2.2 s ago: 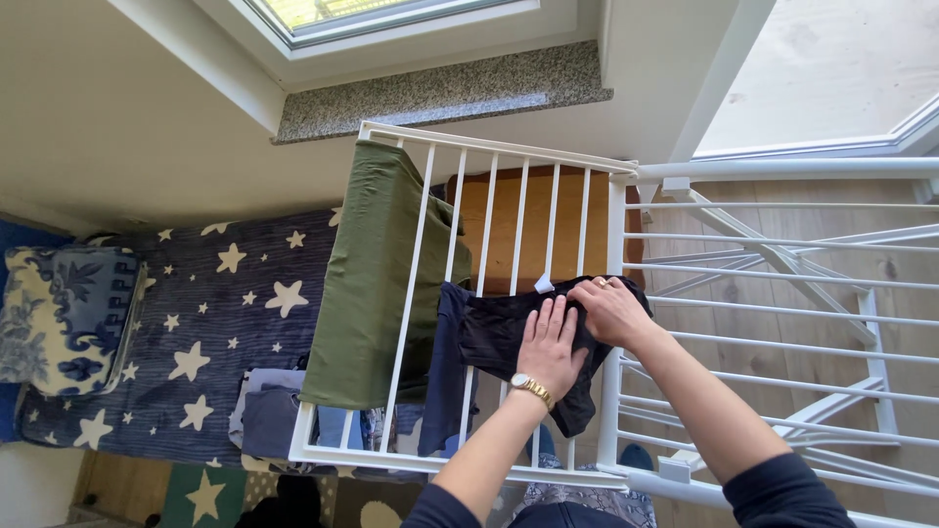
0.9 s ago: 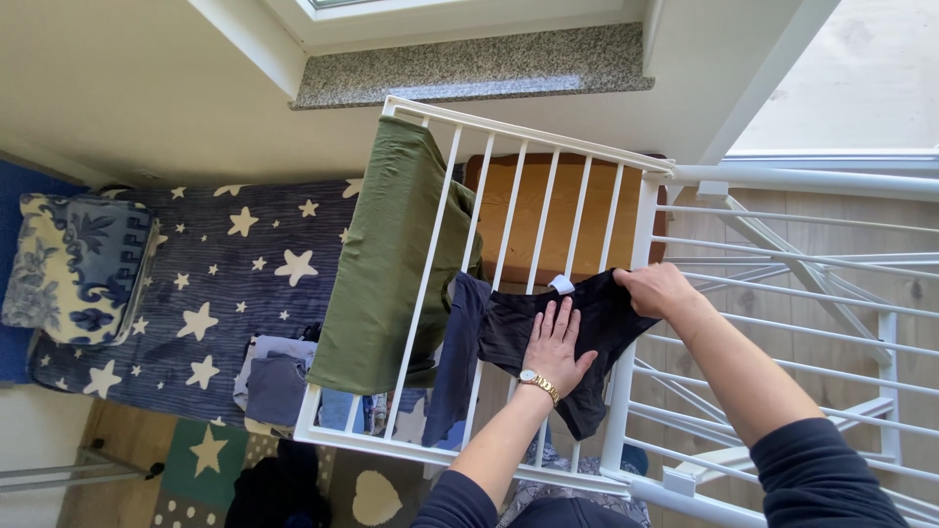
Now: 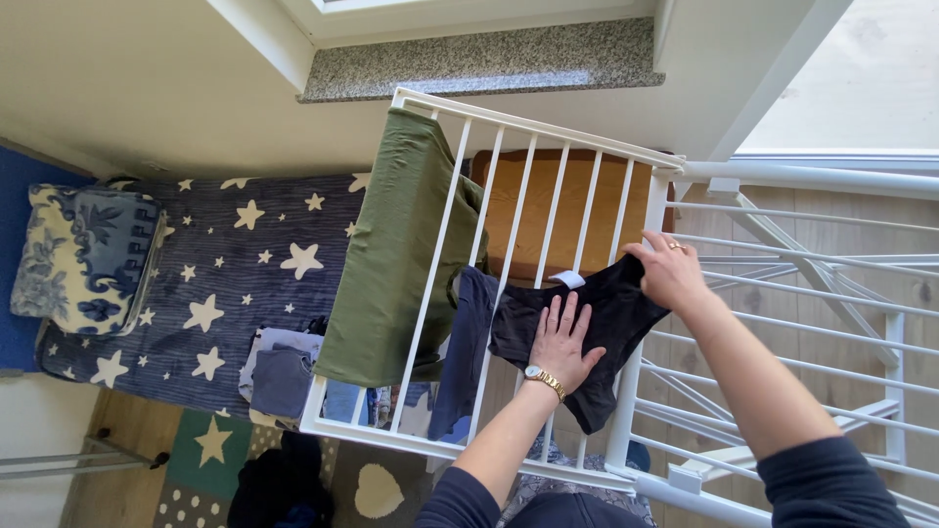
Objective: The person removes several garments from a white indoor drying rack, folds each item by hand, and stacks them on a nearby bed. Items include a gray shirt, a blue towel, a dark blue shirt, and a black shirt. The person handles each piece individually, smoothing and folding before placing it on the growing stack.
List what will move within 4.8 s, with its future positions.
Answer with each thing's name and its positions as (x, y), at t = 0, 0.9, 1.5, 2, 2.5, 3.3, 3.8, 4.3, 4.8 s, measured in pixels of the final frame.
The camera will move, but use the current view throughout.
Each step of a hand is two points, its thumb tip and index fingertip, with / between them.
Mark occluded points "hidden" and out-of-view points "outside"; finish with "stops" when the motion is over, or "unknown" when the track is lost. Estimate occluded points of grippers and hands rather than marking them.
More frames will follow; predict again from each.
black underwear: (580, 330) (543, 330) (580, 358) (583, 375) (582, 389) (573, 356) (569, 357) (581, 351) (564, 349)
left hand: (604, 352)/(588, 306) (484, 314)/(478, 313) (568, 311)/(544, 291) (560, 352)/(544, 338) (595, 396)/(597, 355) (558, 404)/(569, 377) (570, 407)/(557, 399) (571, 370)/(562, 368) (551, 369)/(532, 307)
right hand: (652, 274)/(625, 250) (533, 394)/(526, 376) (575, 391)/(577, 386) (593, 398)/(598, 391) (574, 443)/(586, 431) (579, 337)/(577, 349) (580, 340)/(589, 325) (576, 391)/(571, 341) (562, 364)/(573, 360)

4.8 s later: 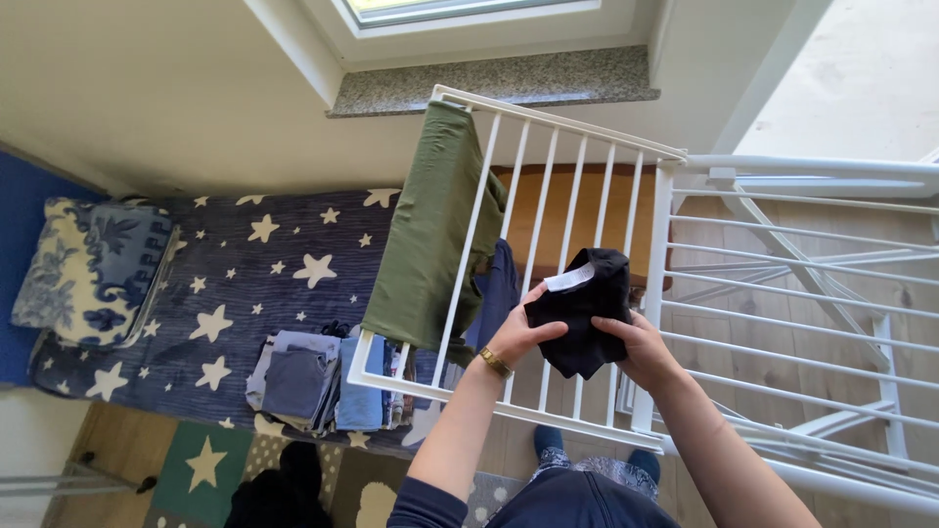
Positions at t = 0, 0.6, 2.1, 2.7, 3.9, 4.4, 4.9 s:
black underwear: (582, 311) (540, 369) outside (265, 524) (277, 380) (284, 381) (263, 370)
left hand: (570, 332)/(550, 282) (515, 289)/(514, 303) outside outside (307, 402)/(289, 385) (314, 412)/(302, 388) (303, 408)/(292, 376)
right hand: (584, 317)/(593, 315) (552, 381)/(552, 373) (285, 503)/(298, 507) (236, 495)/(249, 497) (293, 425)/(313, 422) (289, 420)/(308, 416) (292, 421)/(307, 414)

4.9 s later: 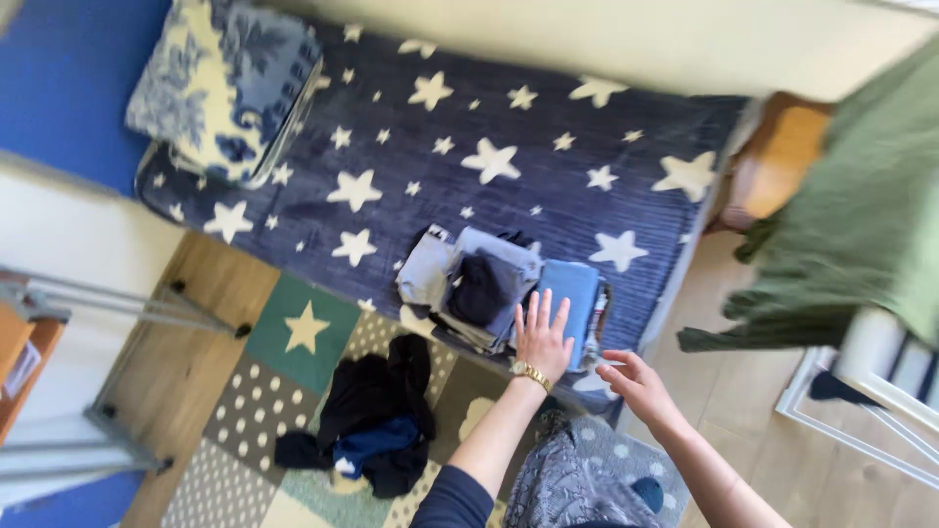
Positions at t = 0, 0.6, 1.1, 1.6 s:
left hand: (571, 342)/(568, 301) (852, 485)/(877, 446) outside outside
right hand: (601, 368)/(600, 357) (868, 493)/(858, 461) outside outside

